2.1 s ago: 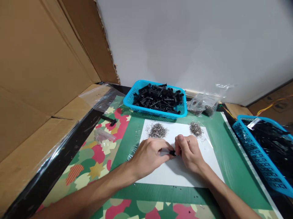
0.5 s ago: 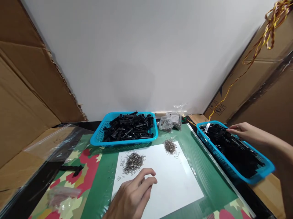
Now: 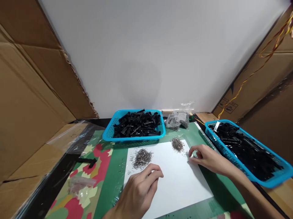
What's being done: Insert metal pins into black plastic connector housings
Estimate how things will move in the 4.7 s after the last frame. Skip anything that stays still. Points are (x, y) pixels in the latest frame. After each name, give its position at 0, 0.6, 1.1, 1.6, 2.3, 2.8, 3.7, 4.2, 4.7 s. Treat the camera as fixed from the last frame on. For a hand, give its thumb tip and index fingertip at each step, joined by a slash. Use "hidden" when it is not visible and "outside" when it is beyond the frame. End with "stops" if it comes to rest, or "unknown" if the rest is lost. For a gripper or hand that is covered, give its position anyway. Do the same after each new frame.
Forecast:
black plastic connector housing: hidden hidden hidden hidden (123, 132) (156, 164) (164, 170) (166, 170) (165, 172)
left hand: (154, 178)/(164, 178) (135, 133)/(135, 135) (139, 136)/(137, 134) (135, 129)/(131, 129) (131, 130)/(132, 129) (157, 166)/(155, 161) (162, 178)/(168, 174) (164, 180)/(170, 177) (162, 180)/(170, 179)
right hand: (190, 158)/(191, 158) (189, 164)/(189, 166) (190, 157)/(190, 162) (189, 162)/(191, 166) (173, 147)/(172, 151) (166, 163)/(168, 166) (167, 162)/(173, 165) (168, 166)/(177, 166) (165, 165)/(173, 167)

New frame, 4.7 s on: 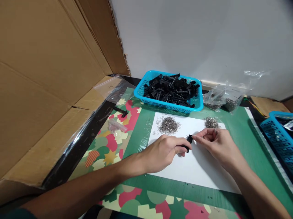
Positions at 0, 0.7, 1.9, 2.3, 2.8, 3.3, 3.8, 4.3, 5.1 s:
black plastic connector housing: (188, 142) (189, 143) (188, 141) (189, 141) (189, 141) (186, 134) (171, 115) (169, 114) (176, 123)
thin metal tool: hidden hidden (201, 131) (195, 135) hidden hidden hidden hidden hidden
left hand: (182, 148)/(192, 150) (184, 151)/(194, 151) (181, 145)/(193, 149) (175, 147)/(193, 150) (179, 146)/(194, 150) (185, 142)/(187, 143) (167, 123)/(164, 122) (168, 123)/(170, 124) (177, 132)/(178, 136)
right hand: (190, 136)/(196, 141) (190, 136)/(196, 141) (205, 112)/(198, 137) (196, 110)/(197, 134) (197, 111)/(197, 136) (278, 106)/(221, 116) (182, 124)/(181, 127) (182, 125)/(181, 129) (182, 135)/(179, 136)

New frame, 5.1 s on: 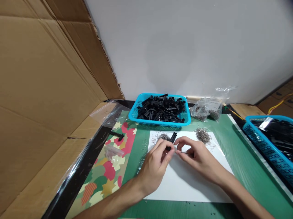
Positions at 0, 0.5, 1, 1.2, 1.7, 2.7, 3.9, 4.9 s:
black plastic connector housing: (171, 141) (167, 135) (170, 136) (173, 138) (175, 143) (179, 145) (185, 161) (186, 164)
thin metal tool: hidden (182, 145) (186, 153) (188, 156) hidden hidden hidden (189, 157)
left hand: (173, 149)/(175, 153) (170, 143)/(169, 148) (169, 145)/(166, 131) (171, 149)/(171, 135) (174, 152)/(174, 138) (175, 150)/(179, 141) (183, 163)/(185, 160) (185, 167)/(186, 167)
right hand: (178, 152)/(176, 153) (171, 144)/(171, 147) (181, 148)/(178, 151) (181, 150)/(178, 153) (181, 153)/(176, 155) (182, 151)/(177, 149) (188, 134)/(193, 159) (181, 141)/(188, 158)

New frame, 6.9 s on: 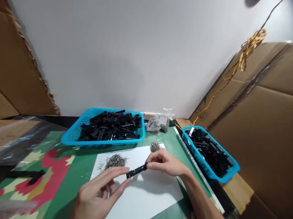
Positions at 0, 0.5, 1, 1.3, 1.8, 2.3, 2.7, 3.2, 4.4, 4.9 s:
black plastic connector housing: hidden hidden hidden hidden (115, 161) (127, 193) (132, 186) (130, 181) (137, 188) (138, 190)
left hand: (129, 181)/(129, 174) (117, 174)/(122, 164) (110, 139)/(117, 136) (117, 132)/(117, 132) (116, 154)/(113, 152) (131, 188)/(133, 190) (132, 191)/(136, 184) (135, 187)/(137, 185) (137, 201)/(141, 186) (137, 204)/(142, 192)
right hand: (145, 167)/(146, 172) (208, 136)/(212, 145) (192, 135)/(191, 137) (159, 154)/(159, 159) (166, 163)/(167, 164) (166, 163)/(165, 167) (160, 167)/(163, 170) (137, 186)/(141, 187) (145, 175)/(147, 180) (143, 177)/(147, 182)

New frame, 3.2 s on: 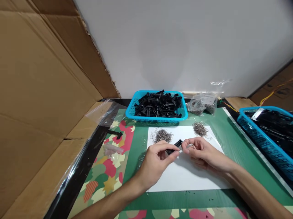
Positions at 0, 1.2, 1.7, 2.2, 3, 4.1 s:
black plastic connector housing: (174, 147) (180, 153) (181, 155) (181, 155) (182, 156) (184, 157)
left hand: (179, 152)/(181, 151) (181, 163)/(184, 152) (181, 165)/(185, 157) (181, 162)/(186, 157) (183, 165)/(186, 152) (177, 163)/(187, 153)
right hand: (183, 152)/(185, 154) (186, 145)/(188, 149) (185, 146)/(189, 151) (185, 148)/(189, 155) (193, 136)/(189, 148) (191, 136)/(191, 152)

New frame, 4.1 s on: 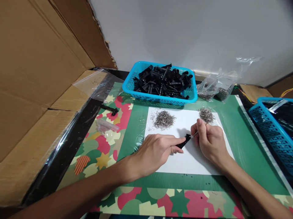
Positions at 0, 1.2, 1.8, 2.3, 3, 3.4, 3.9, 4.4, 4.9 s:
black plastic connector housing: (184, 142) (151, 107) (149, 107) (150, 107) (151, 108) (159, 111) (162, 112) (162, 114) (162, 116)
left hand: (175, 146)/(187, 138) (154, 120)/(160, 122) (153, 117)/(160, 115) (154, 117)/(162, 115) (154, 118)/(163, 117) (160, 122)/(168, 124) (162, 124)/(171, 127) (163, 125)/(172, 127) (166, 128)/(170, 131)
right hand: (197, 121)/(192, 138) (172, 123)/(174, 130) (173, 126)/(172, 128) (172, 124)/(174, 127) (176, 126)/(176, 126) (176, 129)/(177, 132) (176, 127)/(176, 131) (178, 129)/(174, 131) (176, 124)/(178, 130)

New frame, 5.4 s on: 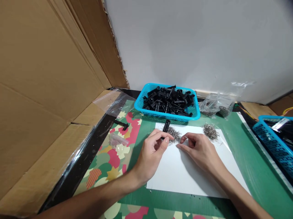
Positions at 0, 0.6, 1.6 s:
black plastic connector housing: (165, 128) (167, 129) (172, 132)
left hand: (169, 137)/(173, 140) (171, 139)/(175, 143) (180, 151)/(180, 148)
right hand: (179, 144)/(182, 146) (185, 147)/(185, 149) (181, 148)/(183, 154)

